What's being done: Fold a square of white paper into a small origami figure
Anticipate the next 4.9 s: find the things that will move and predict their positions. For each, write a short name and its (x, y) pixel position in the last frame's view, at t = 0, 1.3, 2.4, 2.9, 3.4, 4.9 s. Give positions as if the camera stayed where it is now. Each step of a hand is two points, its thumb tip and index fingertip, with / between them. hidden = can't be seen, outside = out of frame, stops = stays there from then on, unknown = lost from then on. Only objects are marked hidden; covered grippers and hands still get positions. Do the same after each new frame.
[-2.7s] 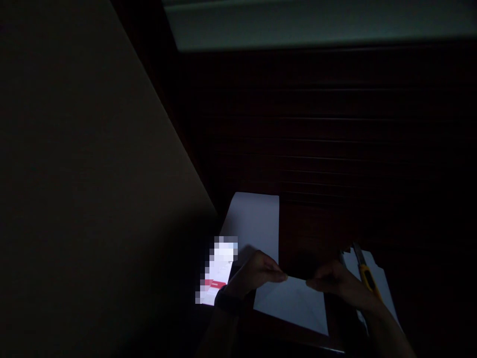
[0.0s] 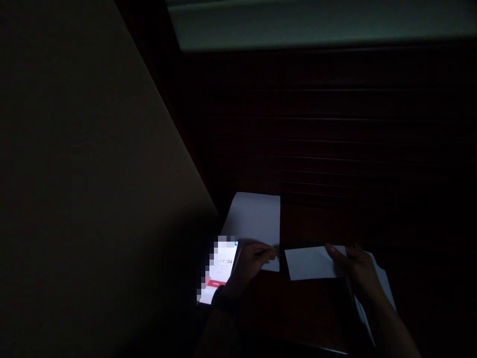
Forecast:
folded white origami paper: (315, 263) (300, 254) (299, 248) (294, 254) (300, 255) (301, 259)
left hand: (276, 252)/(279, 253) (289, 255)/(287, 259) (294, 264)/(292, 267) (284, 249)/(282, 240) (287, 252)/(288, 247) (291, 254)/(291, 252)
right hand: (330, 248)/(327, 253) (305, 259)/(303, 261) (307, 262)/(303, 263) (304, 259)/(303, 266) (302, 260)/(296, 253) (299, 273)/(293, 269)

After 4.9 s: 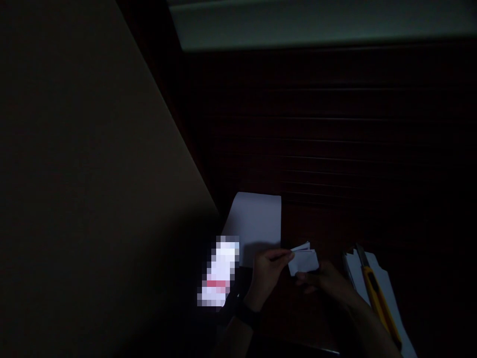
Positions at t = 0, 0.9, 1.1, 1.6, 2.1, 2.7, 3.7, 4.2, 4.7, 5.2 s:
folded white origami paper: (303, 260) (302, 256) (302, 258) (303, 264) (306, 274) (306, 275) (306, 276) (304, 276) (302, 254) (293, 250)
left hand: (293, 254)/(292, 253) (291, 254)/(292, 247) (292, 255)/(292, 248) (292, 256)/(293, 251) (296, 263)/(295, 257) (295, 262)/(297, 258) (294, 261)/(295, 258) (293, 262)/(293, 257) (283, 247)/(285, 250) (282, 249)/(284, 248)
right hand: (300, 274)/(295, 270) (306, 252)/(303, 251) (308, 252)/(305, 252) (309, 251)/(312, 237) (306, 260)/(304, 257) (306, 260)/(303, 256) (308, 260)/(303, 256) (307, 261)/(306, 263) (314, 258)/(309, 254) (299, 275)/(289, 266)

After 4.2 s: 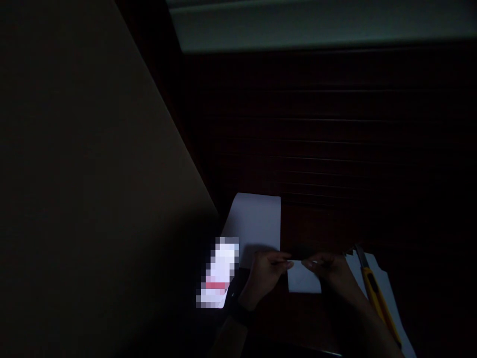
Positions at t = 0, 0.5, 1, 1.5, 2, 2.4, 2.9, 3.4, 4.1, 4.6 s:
folded white origami paper: (303, 277) (301, 255) (293, 251) (301, 278) (301, 279) (301, 279) (298, 273) (298, 275) (295, 301) (290, 293)
left hand: (293, 263)/(293, 258) (283, 248)/(285, 251) (281, 250)/(284, 249) (294, 264)/(299, 260) (295, 263)/(298, 259) (293, 261)/(297, 258) (290, 258)/(296, 257) (289, 258)/(294, 257) (293, 263)/(291, 271) (287, 258)/(283, 267)
right hand: (306, 262)/(306, 264) (314, 259)/(309, 255) (299, 276)/(289, 267) (303, 260)/(299, 256) (305, 259)/(303, 262) (307, 257)/(305, 262) (306, 258)/(302, 262) (304, 261)/(302, 270) (295, 275)/(299, 290) (295, 275)/(300, 289)

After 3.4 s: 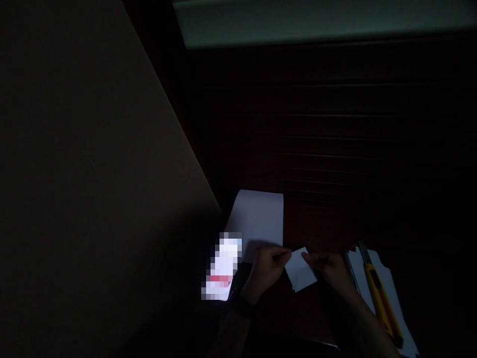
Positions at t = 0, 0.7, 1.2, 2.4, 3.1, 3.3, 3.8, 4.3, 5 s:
folded white origami paper: (300, 270) (296, 294) (291, 287) (293, 285) (291, 283) (287, 273) (293, 271) (308, 281) (300, 278)
left hand: (291, 253)/(295, 253) (295, 258)/(292, 266) (289, 253)/(285, 262) (291, 254)/(289, 263) (290, 253)/(288, 262) (284, 247)/(282, 258) (286, 246)/(287, 253) (297, 266)/(301, 268) (296, 258)/(297, 269)
right hand: (305, 256)/(304, 265) (296, 270)/(300, 284) (296, 269)/(301, 283) (299, 265)/(293, 267) (301, 267)/(298, 276) (306, 267)/(303, 277) (305, 258)/(301, 261) (309, 259)/(309, 265) (305, 260)/(301, 262)

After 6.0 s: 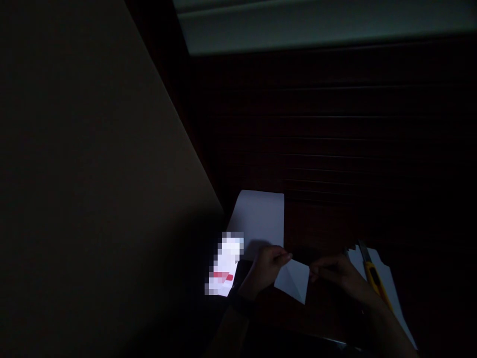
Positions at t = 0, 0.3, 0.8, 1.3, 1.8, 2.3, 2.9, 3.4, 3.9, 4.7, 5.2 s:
folded white origami paper: (293, 280) (289, 265) (292, 264) (292, 265) (292, 256) (289, 254) (293, 256) (294, 266) (290, 271) (292, 267) (291, 257)
left hand: (289, 253)/(288, 263) (281, 245)/(284, 250) (282, 244)/(286, 243) (284, 245)/(286, 241) (281, 240)/(286, 239) (286, 249)/(286, 237) (288, 254)/(288, 246) (290, 258)/(291, 247) (289, 256)/(289, 256) (287, 255)/(288, 253) (284, 246)/(288, 249)
right hand: (318, 268)/(314, 275) (317, 264)/(311, 242) (298, 278)/(294, 249) (297, 282)/(291, 250) (297, 265)/(293, 246) (303, 255)/(297, 245) (315, 244)/(306, 250) (306, 254)/(306, 245) (303, 260)/(302, 247) (309, 253)/(308, 242) (303, 253)/(299, 259)

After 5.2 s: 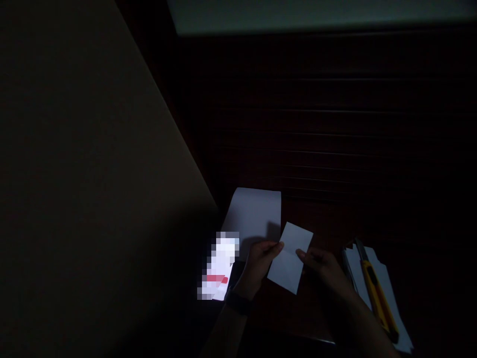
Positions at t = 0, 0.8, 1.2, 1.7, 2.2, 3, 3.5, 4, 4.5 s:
folded white origami paper: (290, 258) (293, 265) (295, 265) (291, 256) (298, 236) (295, 239) (295, 242) stops
left hand: (282, 246)/(286, 249) (284, 249)/(287, 251) (284, 249)/(287, 250) (282, 247)/(283, 240) (296, 264)/(298, 256) (289, 249)/(288, 246) (288, 249)/(282, 244) (288, 250)/(289, 247) (288, 251)/(289, 249)
right hand: (302, 253)/(298, 259) (304, 254)/(301, 262) (306, 253)/(299, 240) (300, 281)/(291, 271) (303, 262)/(297, 254) (304, 253)/(299, 257) (304, 248)/(303, 244) (303, 249)/(300, 247) (302, 252)/(300, 243)

